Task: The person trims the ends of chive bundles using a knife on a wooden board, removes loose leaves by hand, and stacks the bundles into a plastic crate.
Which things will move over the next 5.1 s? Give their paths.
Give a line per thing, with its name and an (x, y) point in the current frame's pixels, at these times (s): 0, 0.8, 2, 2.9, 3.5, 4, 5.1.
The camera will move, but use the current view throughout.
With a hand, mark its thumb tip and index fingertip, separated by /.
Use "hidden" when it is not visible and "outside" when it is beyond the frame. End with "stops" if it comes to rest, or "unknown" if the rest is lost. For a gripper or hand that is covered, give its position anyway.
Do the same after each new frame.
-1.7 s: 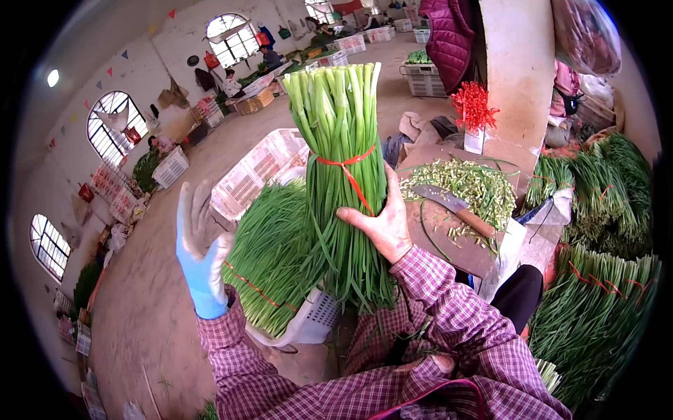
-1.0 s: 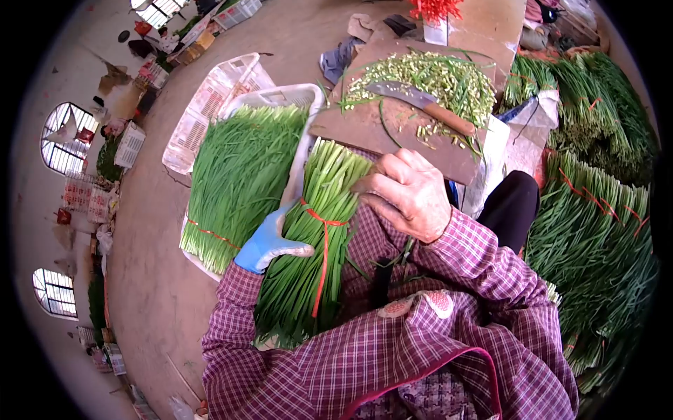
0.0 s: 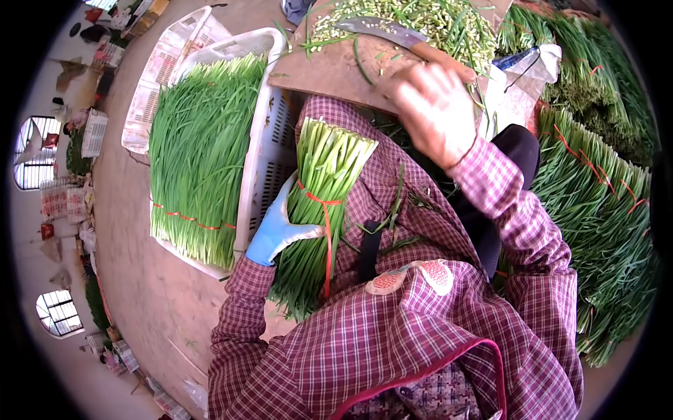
loose chive leaf: hidden hidden hidden hidden (400, 95) (420, 104) (420, 104)
left hand: (323, 230)/(300, 175) (327, 233)/(303, 172) (342, 235)/(304, 170) (342, 235)/(303, 172) (336, 237)/(300, 174) (338, 237)/(300, 174) (343, 238)/(300, 175)
right hand: (399, 111)/(388, 101) (482, 66)/(484, 60) (361, 172)/(367, 160) (350, 174)/(350, 162) (463, 56)/(471, 53) (373, 138)/(379, 128) (405, 107)/(408, 102)

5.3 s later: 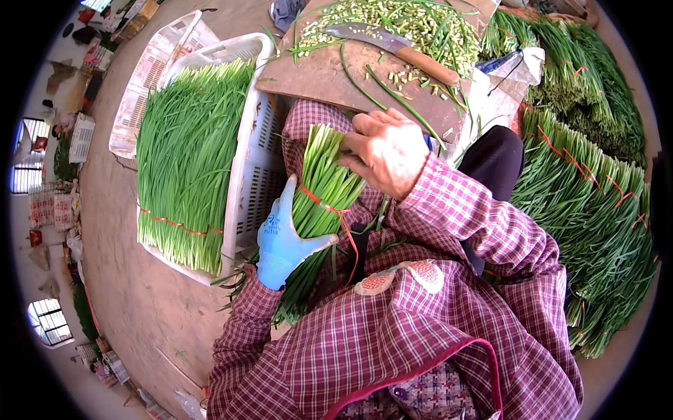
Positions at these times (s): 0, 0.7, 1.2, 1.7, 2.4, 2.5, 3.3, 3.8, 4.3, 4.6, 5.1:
chive bundle with red tie: (316, 217) (306, 218) (298, 232) (305, 223) (272, 222) (272, 220) (172, 224) (96, 229) (145, 188) (202, 128) (236, 104)
left hand: (334, 241)/(290, 180) (318, 241)/(291, 176) (313, 251)/(287, 181) (314, 248)/(287, 176) (233, 223)/(260, 205) (231, 225)/(260, 204) (132, 223)/(144, 187) (75, 253)/(70, 223) (146, 181)/(127, 143) (208, 108)/(191, 82) (246, 96)/(224, 73)
right hand: (347, 163)/(351, 147) (515, 56)/(516, 49) (306, 206)/(301, 200) (473, 38)/(474, 27) (364, 84)/(358, 66) (340, 121)/(331, 98) (323, 234)/(314, 226) (136, 280)/(123, 201) (258, 285)/(243, 267) (268, 238)/(262, 219) (284, 198)/(281, 181)

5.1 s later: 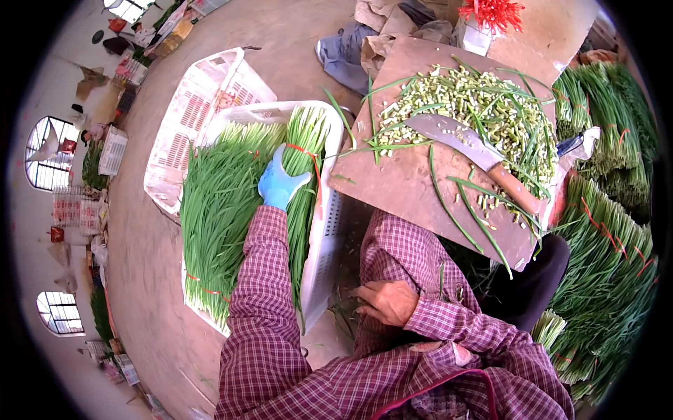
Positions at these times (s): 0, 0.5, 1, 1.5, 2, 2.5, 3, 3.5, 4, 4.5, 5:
chive bundle with red tie: (301, 194) (304, 196) (311, 209) (311, 209) (311, 209) (311, 209) (311, 209) (311, 209) (311, 209) hidden hidden
chive bundle with red tie: hidden hidden (634, 298) (634, 298) (634, 298) (634, 298) hidden hidden (537, 61) (433, 173) (416, 164)
knife with wooden handle: (484, 157) (484, 157) (484, 157) (484, 157) (484, 157) (484, 157) (484, 157) (484, 157) (484, 157) (530, 154) (551, 163)
wooden cutting board: (447, 152) (447, 152) (464, 144) (475, 141) (496, 144) (506, 142) (517, 147) stops
left hand: (308, 178)/(281, 145) (304, 170)/(280, 141) (351, 176)/(368, 170) (394, 191)/(395, 175) (421, 174)/(418, 163) (476, 208)/(466, 197) (558, 291)/(531, 272) unknown
right hand: (360, 312)/(357, 293) (481, 258)/(495, 228) (534, 188)/(529, 193) (554, 169)/(547, 172) (570, 193)/(560, 196) unknown

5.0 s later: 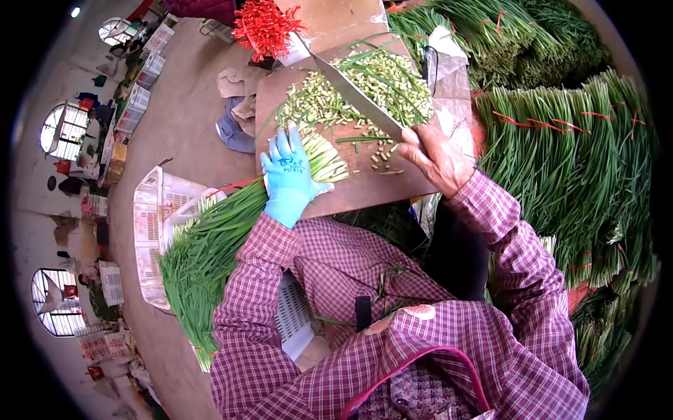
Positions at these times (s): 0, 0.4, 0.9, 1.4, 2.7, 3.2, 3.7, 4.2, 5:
chive bundle with red tie: (247, 205) (266, 194) (255, 191) (260, 193) (260, 192) (260, 196) (257, 202) (252, 233) (217, 230)
knife with wooden handle: (381, 118) (362, 155) (340, 159) (347, 158) (345, 158) (323, 138) (328, 128) (320, 158) (320, 158)
left hand: (328, 186)/(287, 123) (316, 170)/(288, 123) (320, 176)/(279, 123) (312, 159)/(298, 135) (321, 168)/(292, 141) (320, 169)/(294, 142) (322, 171)/(291, 133) (300, 236)/(314, 218) (210, 268)/(216, 228)
right hand: (403, 144)/(415, 138) (384, 194)/(390, 183) (356, 187)/(368, 180) (369, 196)/(376, 183) (364, 183)/(373, 174) (335, 159)/(340, 148) (346, 146)/(346, 131) (312, 186)/(271, 159) (264, 261)/(261, 202)

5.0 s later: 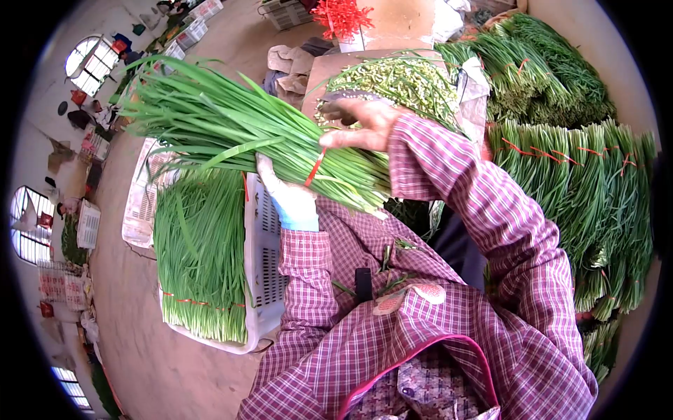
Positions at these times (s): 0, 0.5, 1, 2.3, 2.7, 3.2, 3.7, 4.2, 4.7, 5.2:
chive bundle with red tie: (268, 134) (228, 156) (232, 157) (272, 168) (281, 173) (286, 176) (294, 184) (296, 185) (299, 186) (302, 187)
left hand: (256, 155)/(269, 131) (233, 172)/(246, 153) (235, 209)/(243, 195) (264, 225)/(265, 211) (276, 236)/(272, 220) (280, 236)/(274, 219) (295, 240)/(284, 214) (301, 242)/(290, 217) stops
right hand: (324, 149)/(327, 115) (328, 227)/(328, 216) (292, 144)/(280, 125) (334, 92)/(347, 93) (330, 119)/(333, 107) (342, 127)/(350, 119) (307, 160)/(314, 150) (311, 162)/(314, 146) (311, 169)/(317, 155) (320, 172)/(317, 153)

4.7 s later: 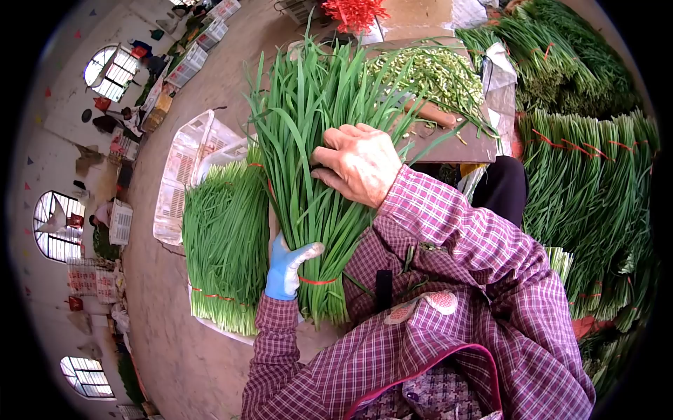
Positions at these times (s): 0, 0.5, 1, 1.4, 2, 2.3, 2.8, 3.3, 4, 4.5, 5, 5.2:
chive bundle with red tie: (316, 189) (319, 190) (319, 194) (324, 196) (324, 185) (319, 186) (343, 204) (317, 204) (264, 188) (251, 172) (265, 177) (263, 180)
left hand: (317, 246)/(309, 219) (319, 244)/(309, 220) (320, 243)/(311, 219) (327, 242)/(313, 216) (324, 228)/(317, 202) (315, 228)/(312, 208) (318, 237)/(335, 232) (291, 226)/(302, 211) (236, 205)/(265, 169) (251, 201)/(269, 179) (254, 209)/(273, 180) (257, 215)/(270, 184)
right hand: (322, 175)/(327, 161) (333, 177)/(328, 159) (333, 148)/(342, 138) (331, 168)/(330, 157) (309, 199)/(325, 185) (305, 204)/(313, 195) (305, 274)/(308, 269) (368, 244)/(378, 219) (318, 172)/(312, 145) (292, 230)/(285, 219) (312, 312)/(319, 305) (306, 182)/(319, 177)

